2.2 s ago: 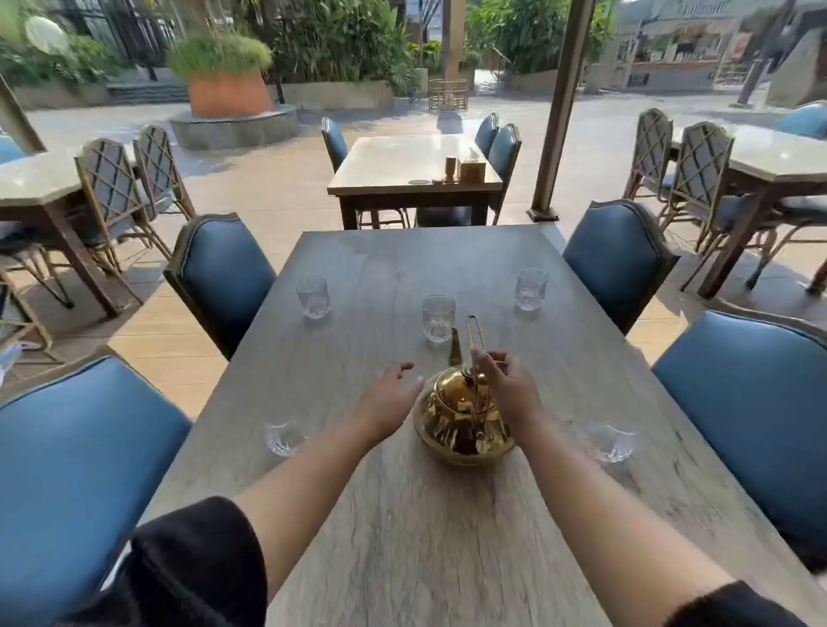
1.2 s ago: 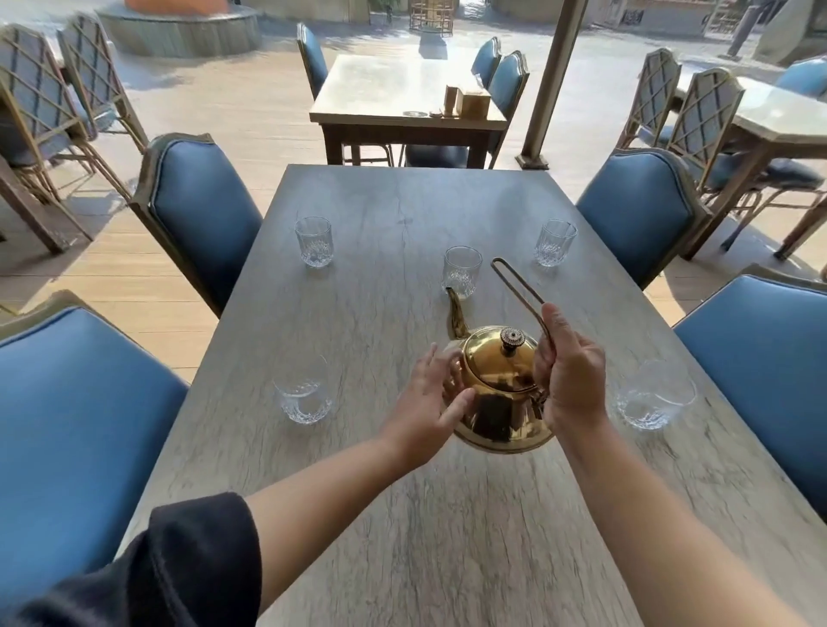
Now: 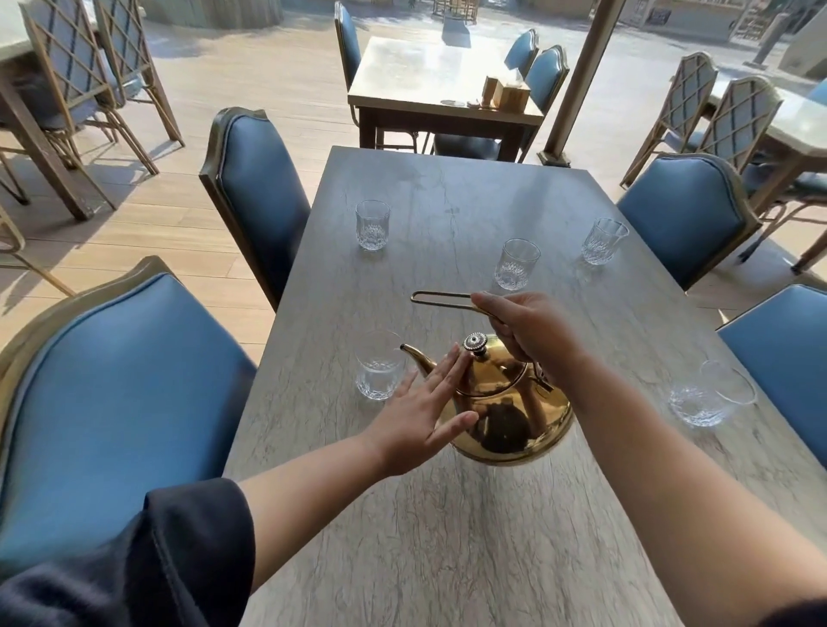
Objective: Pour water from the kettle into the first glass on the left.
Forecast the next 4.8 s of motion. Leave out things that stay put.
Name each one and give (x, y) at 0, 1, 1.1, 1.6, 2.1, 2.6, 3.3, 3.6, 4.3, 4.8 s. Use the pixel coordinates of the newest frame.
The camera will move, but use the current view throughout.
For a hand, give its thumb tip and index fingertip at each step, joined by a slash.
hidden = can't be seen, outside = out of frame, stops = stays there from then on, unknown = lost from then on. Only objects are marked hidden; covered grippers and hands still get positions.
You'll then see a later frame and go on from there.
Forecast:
golden kettle: (501, 401) (506, 401) (506, 402) (507, 403) (506, 403) (504, 410) (531, 433) (636, 474) outside outside
left hand: (475, 412)/(469, 349) (477, 407)/(467, 348) (479, 408)/(467, 348) (480, 409)/(468, 349) (480, 409)/(466, 348) (475, 414)/(467, 352) (507, 433)/(521, 377) (610, 477)/(623, 412) outside outside
right hand: (471, 291)/(503, 330) (454, 289)/(488, 322) (453, 290)/(487, 322) (449, 290)/(479, 325) (448, 288)/(487, 322) (461, 295)/(498, 332) (569, 339)/(593, 389) (680, 376)/(713, 435) outside outside

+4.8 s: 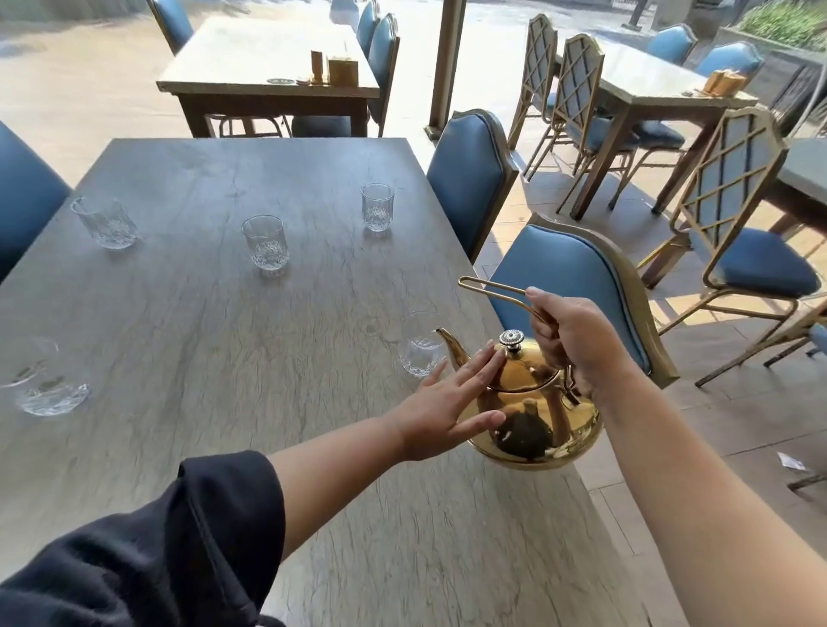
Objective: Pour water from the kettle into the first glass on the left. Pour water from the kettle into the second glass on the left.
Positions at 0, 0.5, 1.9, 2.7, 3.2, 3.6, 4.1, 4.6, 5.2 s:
golden kettle: (529, 402) (530, 387) (531, 388) (530, 387) (528, 393) (521, 406) (532, 460) (749, 625) outside
left hand: (502, 410)/(504, 348) (503, 395)/(501, 334) (501, 394)/(498, 335) (501, 393)/(497, 334) (500, 399)/(499, 340) (498, 407)/(501, 352) (515, 455)/(535, 397) (718, 606)/(745, 535) outside
right hand: (531, 289)/(544, 336) (512, 271)/(529, 316) (499, 269)/(515, 312) (498, 270)/(513, 314) (503, 277)/(521, 322) (532, 297)/(540, 343) (607, 363)/(612, 432) outside outside

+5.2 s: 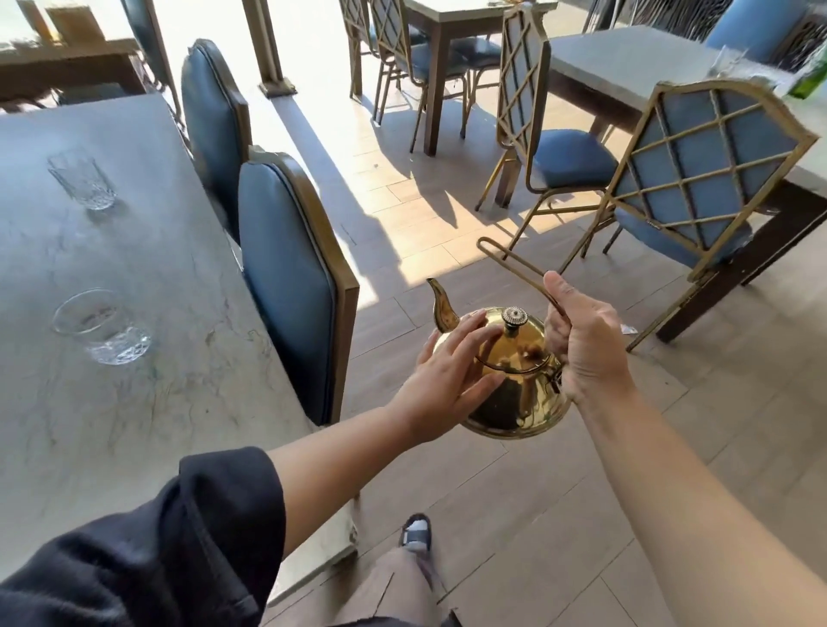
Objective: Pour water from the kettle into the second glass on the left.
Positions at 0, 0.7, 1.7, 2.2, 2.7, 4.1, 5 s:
golden kettle: (508, 375) (466, 165) (281, 56) (172, 58) (118, 69) (108, 66) (106, 63)
left hand: (501, 370)/(502, 325) (463, 168)/(444, 141) (274, 44)/(237, 29) (154, 41)/(114, 30) (110, 75)/(64, 59) (128, 96)/(73, 84) (124, 92)/(68, 82)
right hand: (547, 273)/(563, 327) (470, 86)/(490, 108) outside outside (37, 5)/(66, 4) (18, 41)/(59, 38) (12, 38)/(53, 34)

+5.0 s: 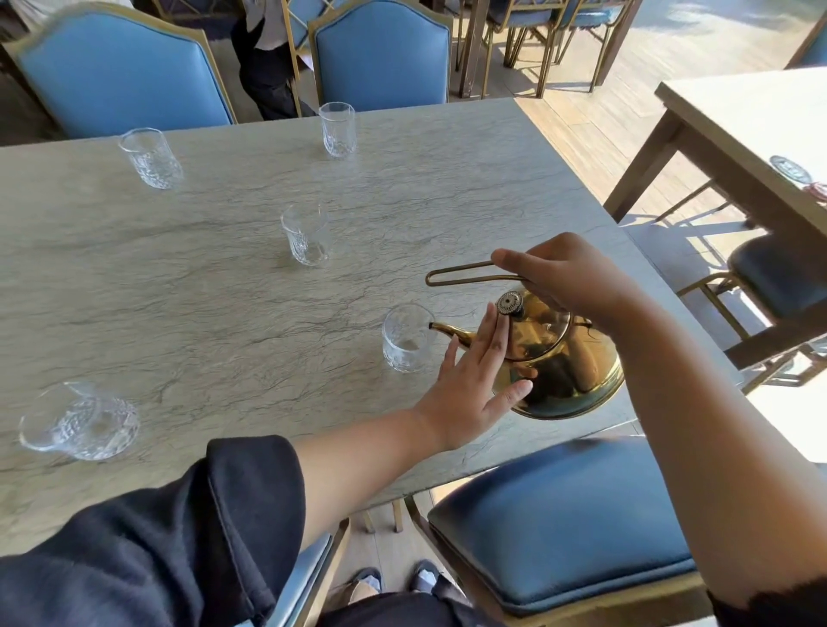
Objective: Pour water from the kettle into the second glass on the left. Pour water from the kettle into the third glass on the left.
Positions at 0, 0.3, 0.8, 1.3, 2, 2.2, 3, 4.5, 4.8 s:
golden kettle: (554, 356) (554, 353) (554, 349) (552, 345) (554, 354) (549, 362) (545, 413) hidden hidden
left hand: (528, 380)/(507, 309) (526, 378)/(506, 308) (527, 374)/(507, 304) (527, 369)/(507, 301) (528, 378)/(511, 308) (532, 381)/(516, 314) (536, 383)/(544, 305) unknown
right hand: (490, 250)/(543, 288) (488, 248)/(538, 286) (486, 245)/(534, 283) (484, 243)/(530, 281) (508, 249)/(556, 287) (532, 260)/(574, 295) (637, 272)/(642, 350) unknown

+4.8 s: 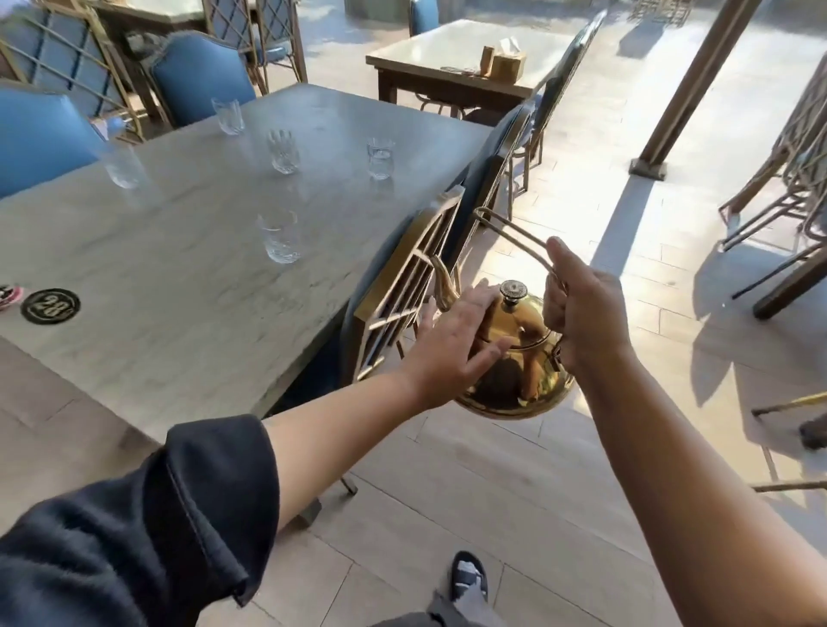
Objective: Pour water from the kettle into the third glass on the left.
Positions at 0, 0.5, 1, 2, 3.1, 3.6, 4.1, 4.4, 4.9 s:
golden kettle: (508, 353) (265, 433) (146, 312) (23, 188) outside outside (33, 67) (78, 65) (121, 73)
left hand: (509, 333)/(498, 285) (265, 399)/(276, 339) (147, 287)/(158, 252) (39, 188)/(56, 158) outside outside/(1, 67) (43, 62)/(80, 56) (86, 64)/(115, 55) (128, 74)/(152, 67)
right hand: (550, 242)/(562, 299) (289, 302)/(285, 366) (148, 208)/(156, 248) (34, 119)/(10, 144) outside outside (22, 6)/(8, 25) (80, 15)/(63, 27) (135, 31)/(126, 39)

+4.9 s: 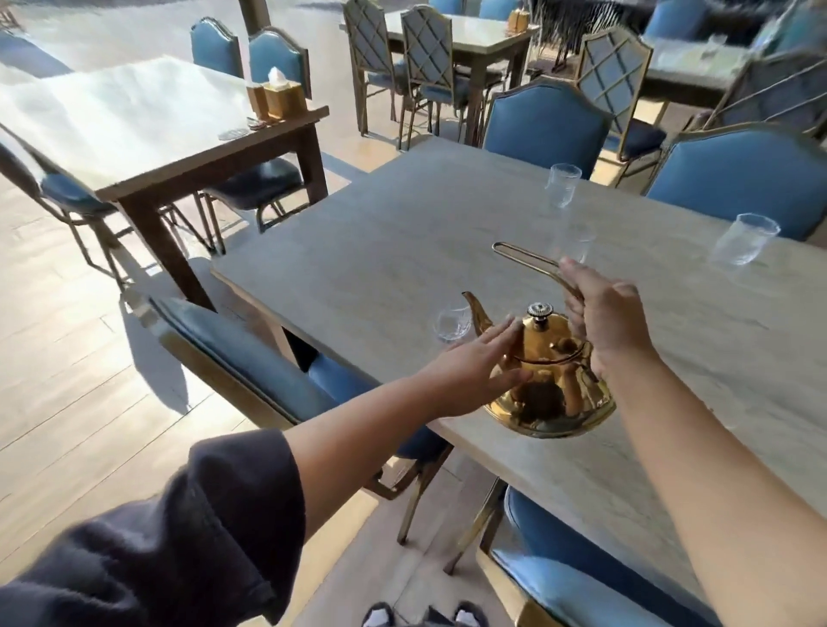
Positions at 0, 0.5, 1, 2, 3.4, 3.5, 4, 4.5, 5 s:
golden kettle: (547, 376) (548, 344) (548, 333) (546, 328) (548, 324) (549, 324) (547, 334) (556, 343) (571, 322)
left hand: (530, 372)/(526, 312) (525, 336)/(522, 295) (524, 328)/(516, 290) (525, 325)/(511, 287) (527, 324)/(510, 285) (527, 323)/(510, 285) (528, 326)/(519, 289) (542, 329)/(539, 289) (562, 310)/(574, 278)
right hand: (562, 258)/(564, 291) (530, 234)/(542, 263) (517, 224)/(547, 253) (502, 222)/(536, 250) (496, 223)/(529, 250) (497, 222)/(530, 251) (519, 228)/(546, 265) (580, 243)/(592, 270) (629, 229)/(623, 261)

